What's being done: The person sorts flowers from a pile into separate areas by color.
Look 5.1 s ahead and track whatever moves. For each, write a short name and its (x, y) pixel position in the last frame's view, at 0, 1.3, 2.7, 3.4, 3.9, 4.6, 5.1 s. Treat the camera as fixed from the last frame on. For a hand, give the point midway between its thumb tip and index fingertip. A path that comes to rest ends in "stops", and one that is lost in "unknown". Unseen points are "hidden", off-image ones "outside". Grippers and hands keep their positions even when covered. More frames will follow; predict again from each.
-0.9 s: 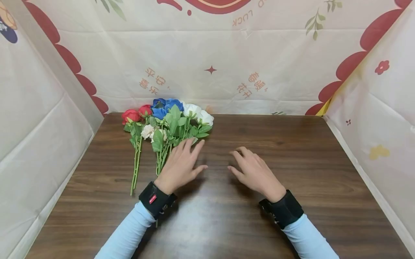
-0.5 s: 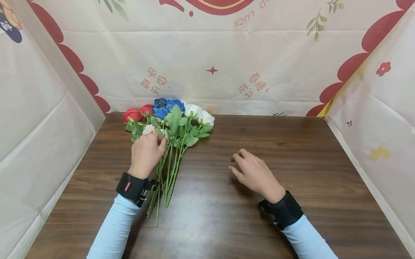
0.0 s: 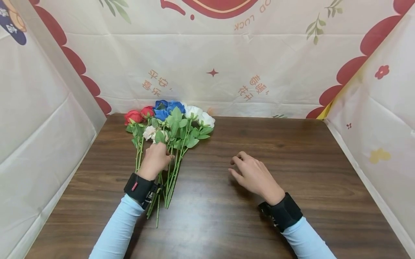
blue rose with broad leaves: (172, 141) (195, 144) (224, 148) (297, 152) (307, 150) stops
left hand: (177, 160) (204, 159) (219, 164) (217, 163) (215, 163) (216, 163) (212, 161)

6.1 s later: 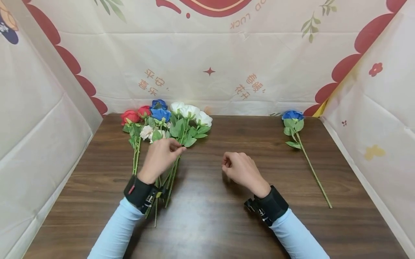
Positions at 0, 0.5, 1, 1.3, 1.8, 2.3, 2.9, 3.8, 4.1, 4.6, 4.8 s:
blue rose with curved stem: (160, 149) (160, 149) (159, 149) (156, 141) (158, 140) (188, 150) (204, 153) (269, 154) (286, 152) (292, 152) (293, 152)
left hand: (190, 150) (164, 157) (159, 154) (159, 151) (165, 147) (195, 156) (212, 159) stops
right hand: (230, 166) (229, 165) (229, 166) (229, 166) (230, 165) (216, 172) (209, 179) (275, 169) (294, 166) (302, 165) (302, 165)

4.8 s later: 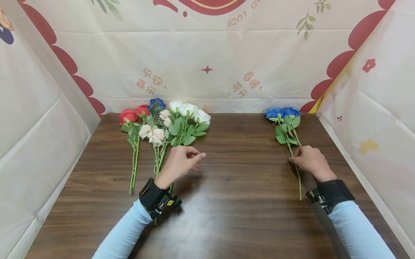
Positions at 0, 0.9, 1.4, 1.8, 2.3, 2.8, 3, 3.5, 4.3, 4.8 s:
dark blue rose with thin stem: (154, 136) (154, 136) (154, 136) (154, 136) (154, 136) (153, 138) (150, 136) (154, 133) (199, 146) (201, 146)
left hand: (210, 157) (209, 156) (205, 155) (182, 144) (162, 150) (161, 148) (160, 144) (163, 141) (207, 156) (211, 156)
right hand: (299, 161) (247, 153) (228, 163) (228, 164) (228, 163) (228, 164) (228, 164) (228, 163) (204, 175) (207, 178)

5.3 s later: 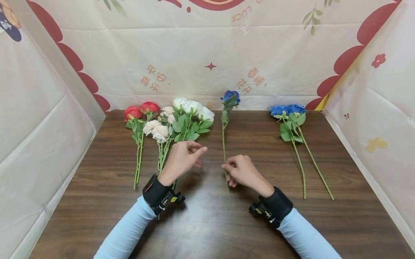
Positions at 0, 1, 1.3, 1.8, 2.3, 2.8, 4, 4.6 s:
dark blue rose with thin stem: (224, 145) (274, 148) (274, 149) (270, 146) stops
white rose: (179, 137) (179, 137) (179, 137) (179, 137) (179, 137) (179, 137) (174, 137) (170, 128)
left hand: (212, 149) (211, 149) (211, 150) (210, 149) (209, 149) (188, 147) (179, 153) (179, 145)
right hand: (230, 171) (289, 168) (289, 168) (279, 161) (231, 158) (221, 160) stops

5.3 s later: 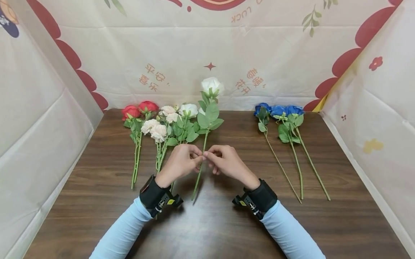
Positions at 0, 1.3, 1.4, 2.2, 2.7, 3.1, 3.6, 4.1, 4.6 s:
white rose: (206, 137) (238, 139) (244, 141) (258, 143) stops
left hand: (211, 159) (213, 158) (212, 157) (210, 158) (209, 158) (207, 157) (192, 149) (183, 159) (178, 157)
right hand: (211, 157) (245, 149) (251, 150) (267, 154) (266, 155) (263, 151) (233, 157) (227, 163) (226, 163)

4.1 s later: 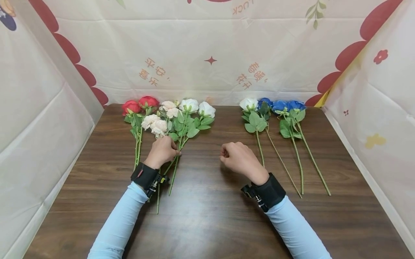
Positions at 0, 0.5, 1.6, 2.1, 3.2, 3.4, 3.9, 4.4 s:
large white rose: (182, 134) (181, 134) (188, 128) (210, 131) (214, 134) (224, 134) (239, 136) (240, 137)
left hand: (183, 155) (179, 153) (191, 144) (213, 151) (218, 151) stops
right hand: (228, 159) (227, 159) (224, 156) (213, 153) (220, 152) (231, 149) (249, 149) (251, 150)

